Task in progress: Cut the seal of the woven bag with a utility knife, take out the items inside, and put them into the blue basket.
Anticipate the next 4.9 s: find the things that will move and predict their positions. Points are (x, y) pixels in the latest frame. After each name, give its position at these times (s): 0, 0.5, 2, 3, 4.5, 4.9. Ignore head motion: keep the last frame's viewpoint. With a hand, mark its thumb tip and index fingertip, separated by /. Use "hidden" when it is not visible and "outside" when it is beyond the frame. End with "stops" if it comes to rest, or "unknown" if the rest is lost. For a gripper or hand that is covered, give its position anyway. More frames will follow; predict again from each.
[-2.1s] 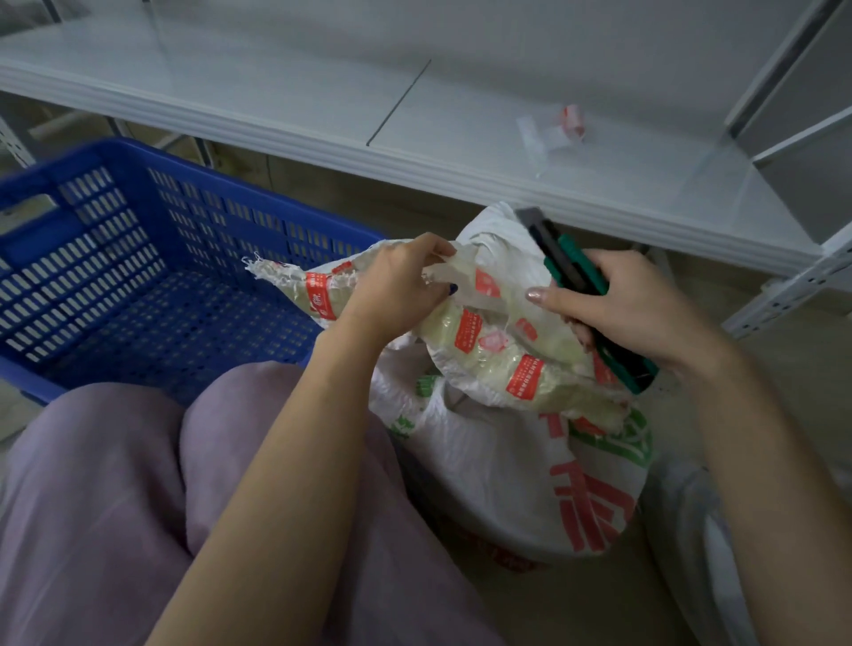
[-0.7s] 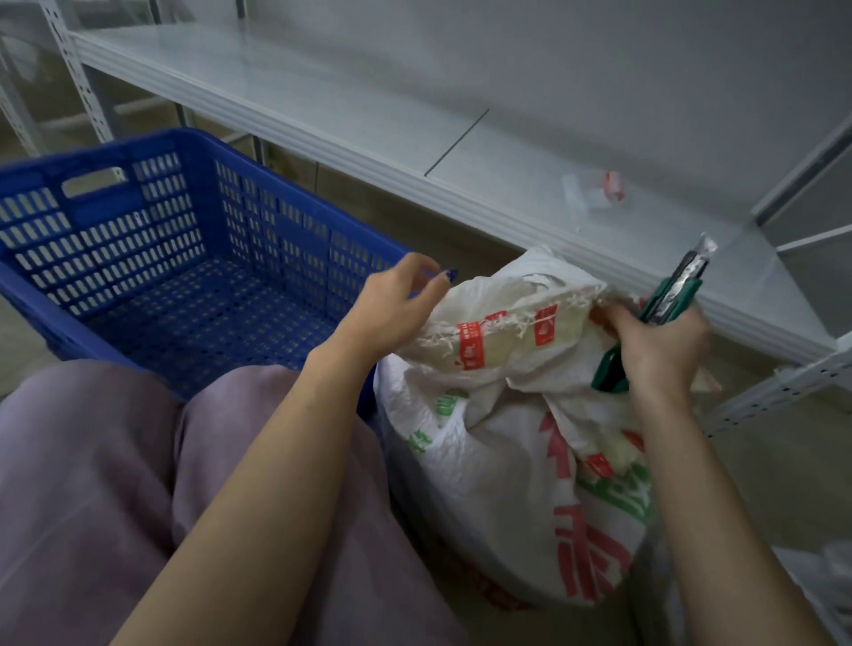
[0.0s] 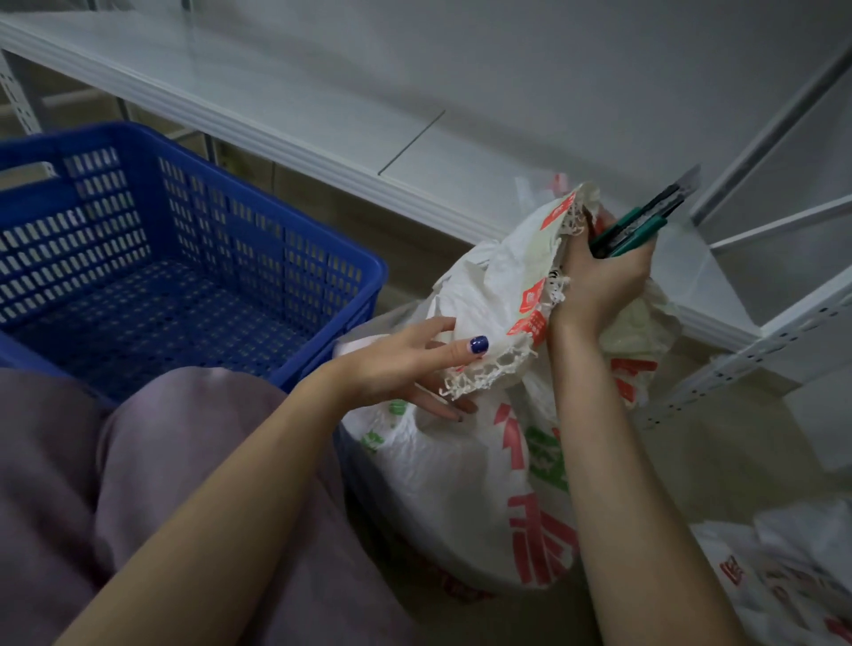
white woven sack with red and green print: (486, 420) (476, 398) (454, 413) (442, 432) (461, 436) (468, 438)
green and black utility knife: (628, 233) (611, 254) (552, 353) (446, 322) (382, 341) (403, 381)
left hand: (487, 348)/(467, 326) (420, 295)/(436, 299) (397, 290)/(404, 261) (370, 286)/(389, 255) (358, 320)/(375, 321) (344, 308)/(365, 312)
right hand: (578, 205)/(615, 212) (589, 228)/(633, 223) (538, 306)/(537, 308) (438, 319)/(431, 288) (393, 334)/(394, 324) (401, 380)/(412, 363)

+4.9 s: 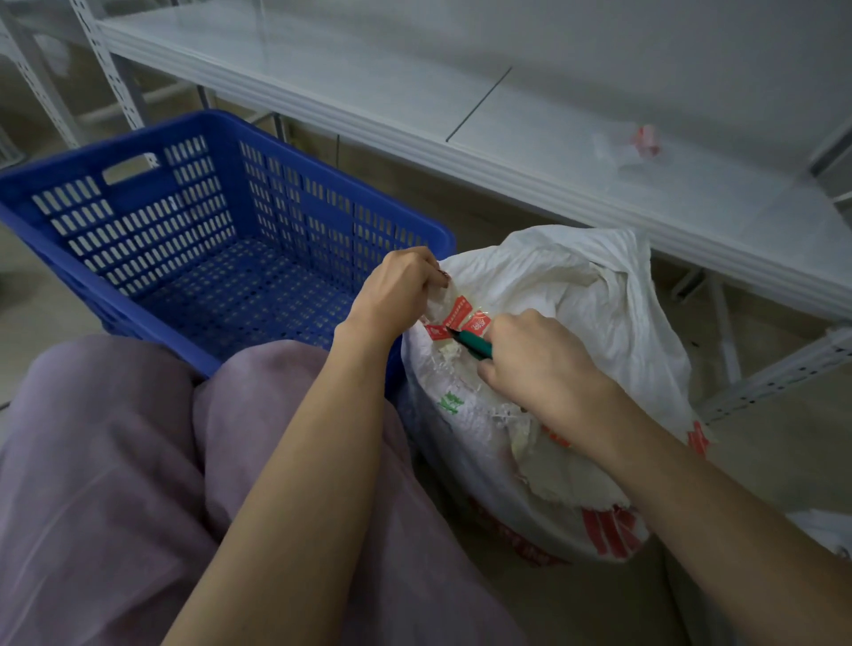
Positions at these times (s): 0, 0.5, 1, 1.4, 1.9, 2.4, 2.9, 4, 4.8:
white woven sack with red and green print: (546, 406) (551, 395) (540, 377) (533, 396) (536, 378) (543, 376) (544, 387) (545, 385) (555, 385)
green and black utility knife: (482, 348) (454, 319) (547, 379) (560, 335) (589, 275) (601, 314) (677, 396) (688, 430) (733, 426)
left hand: (421, 277)/(441, 281) (438, 290)/(441, 291) (400, 253)/(427, 250) (403, 262)/(423, 244) (435, 231)/(435, 201) (441, 237)/(448, 214) (424, 255)/(420, 218) (482, 299)/(422, 224) (518, 502)/(530, 394)
right hand: (481, 346)/(491, 330) (474, 312)/(469, 306) (533, 380)/(535, 377) (533, 316)/(530, 307) (578, 259)/(566, 265) (588, 328)/(582, 281) (642, 390)/(646, 394) (645, 414)/(661, 423) (687, 387)/(714, 380)

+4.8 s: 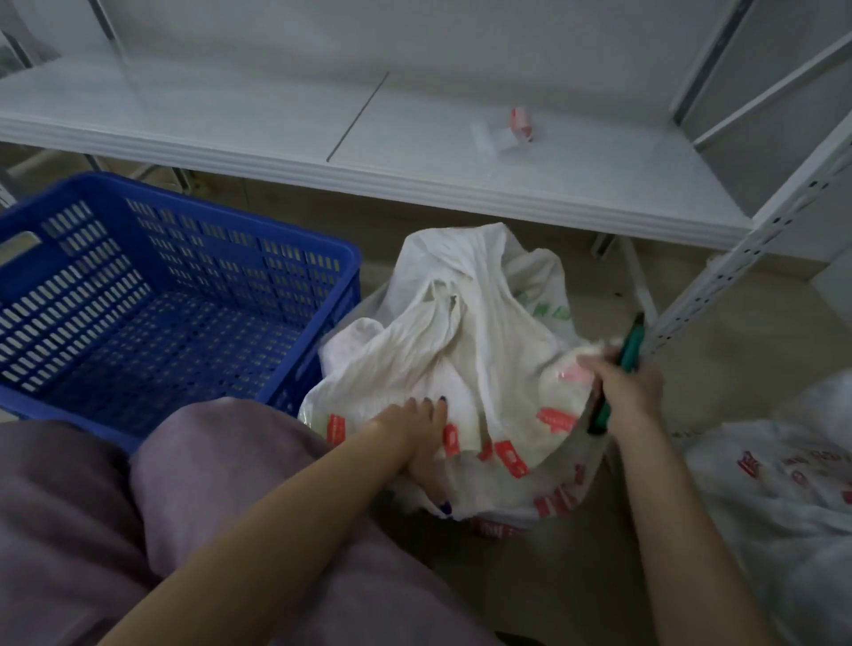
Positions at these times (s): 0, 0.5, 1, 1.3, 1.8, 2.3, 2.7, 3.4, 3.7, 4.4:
white woven sack with red and green print: (466, 373) (510, 298) (528, 218) (512, 121) (241, 153) (157, 205) (208, 280) (316, 378) (341, 401) (361, 410)
green and black utility knife: (619, 373) outside outside outside outside outside outside (336, 298) (355, 285) (382, 339)
left hand: (452, 491)/(450, 386) (471, 54)/(502, 59) outside unknown
right hand: (577, 347)/(597, 335) outside outside outside unknown

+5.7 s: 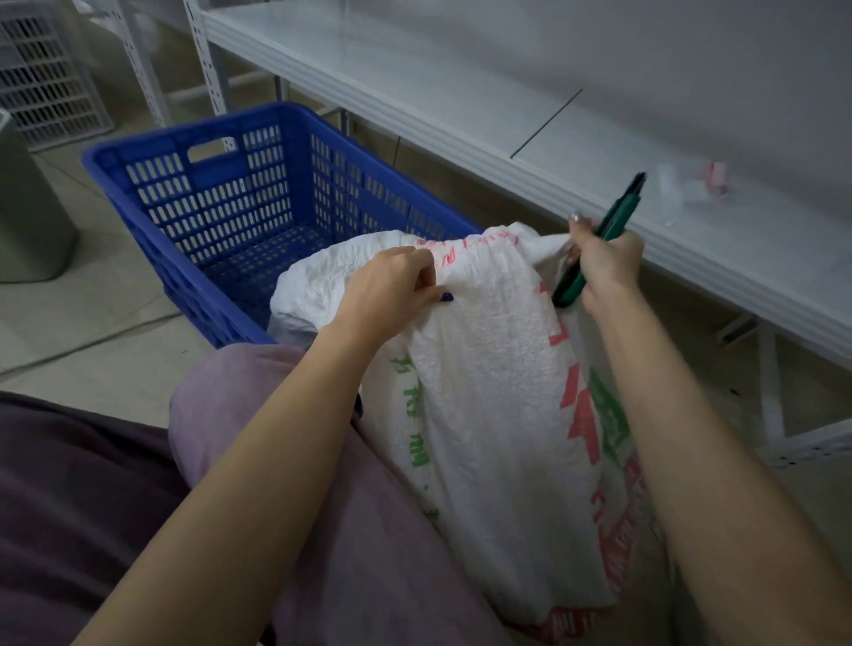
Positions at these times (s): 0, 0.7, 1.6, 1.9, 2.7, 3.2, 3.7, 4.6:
white woven sack with red and green print: (493, 406) (475, 388) (469, 363) (463, 386) (498, 409) (502, 416) (497, 380) (482, 297)
green and black utility knife: (600, 240) (554, 178) (507, 79) (483, 168) (560, 236) (593, 296) (609, 396) (496, 81)
left hand: (445, 287)/(425, 288) (347, 220)/(334, 231) (307, 239)/(297, 233) (459, 304)/(447, 255) (512, 403)/(507, 383) (539, 399)/(543, 397) (521, 297)/(518, 292) (453, 194)/(436, 221)
right hand: (569, 217)/(573, 224) (509, 171)/(520, 180) (485, 52)/(487, 63) (463, 153)/(467, 162) (523, 215)/(532, 222) (553, 269)/(560, 276) (555, 371)/(568, 378) (443, 104)/(472, 107)

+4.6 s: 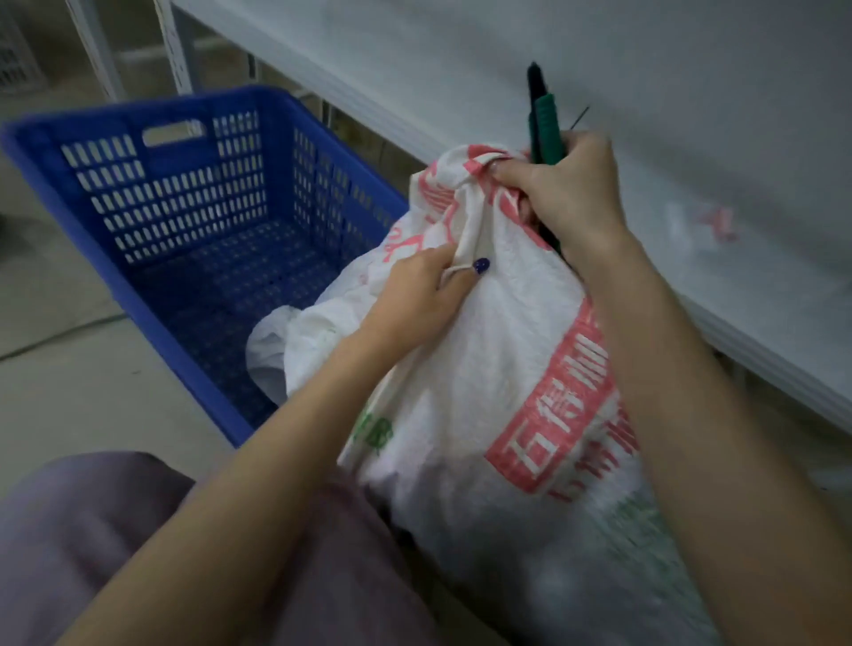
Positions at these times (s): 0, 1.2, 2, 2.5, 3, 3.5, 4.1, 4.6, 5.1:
white woven sack with red and green print: (506, 386) (476, 240) (488, 229) (474, 249) (448, 35) (371, 31) outside outside (280, 54)
green and black utility knife: (546, 147) (471, 201) (551, 229) (536, 219) outside outside outside outside (642, 73)
left hand: (477, 261)/(453, 285) (501, 308)/(516, 351) (400, 88)/(435, 123) (356, 82)/(385, 128) outside (474, 153)/(211, 218) outside outside outside
right hand: (478, 162)/(515, 173) (416, 182)/(435, 194) (532, 218)/(542, 216) (518, 206)/(521, 215) outside outside outside outside (547, 67)/(568, 63)

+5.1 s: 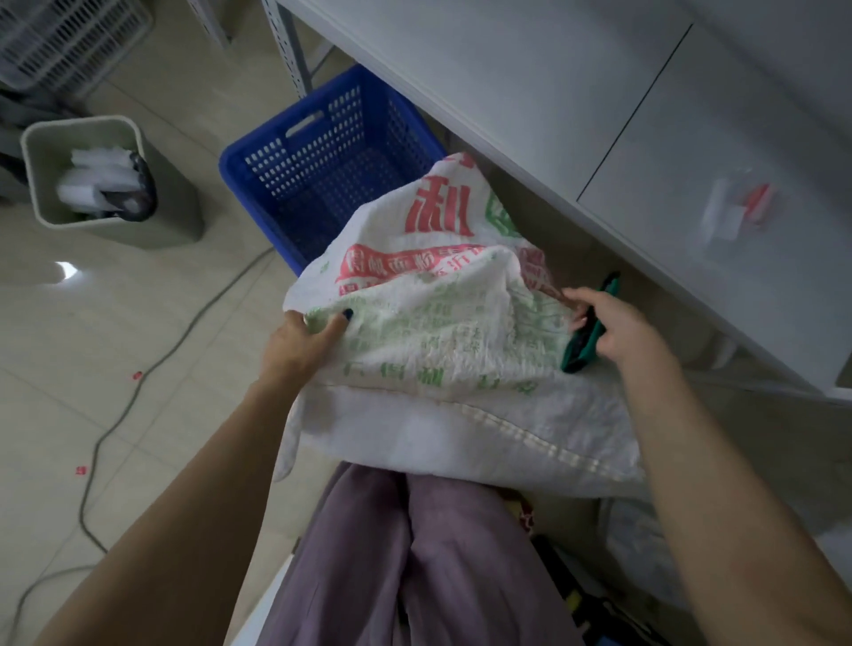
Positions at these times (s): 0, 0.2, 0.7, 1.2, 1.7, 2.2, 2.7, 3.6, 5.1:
white woven sack with red and green print: (446, 333) (446, 329) (443, 333) (444, 333) (434, 324) (429, 325) (412, 330) (394, 323) (419, 315)
green and black utility knife: (591, 324) (578, 356) (571, 377) (562, 374) (527, 342) (530, 327) (525, 330) (542, 369) (575, 297)
left hand: (348, 311)/(305, 319) (357, 332)/(290, 324) (363, 351)/(321, 367) (371, 345)/(366, 347) (347, 317)/(331, 340) (323, 313)/(315, 328) (307, 311)/(303, 330) (298, 349)/(272, 355) (289, 277)/(303, 272)
right hand: (556, 297)/(564, 304) (537, 324)/(547, 337) (538, 331)/(548, 355) (543, 329)/(545, 354) (508, 305)/(518, 316) (513, 292)/(517, 308) (502, 297)/(509, 314) (500, 329)/(514, 351) (527, 288)/(530, 281)

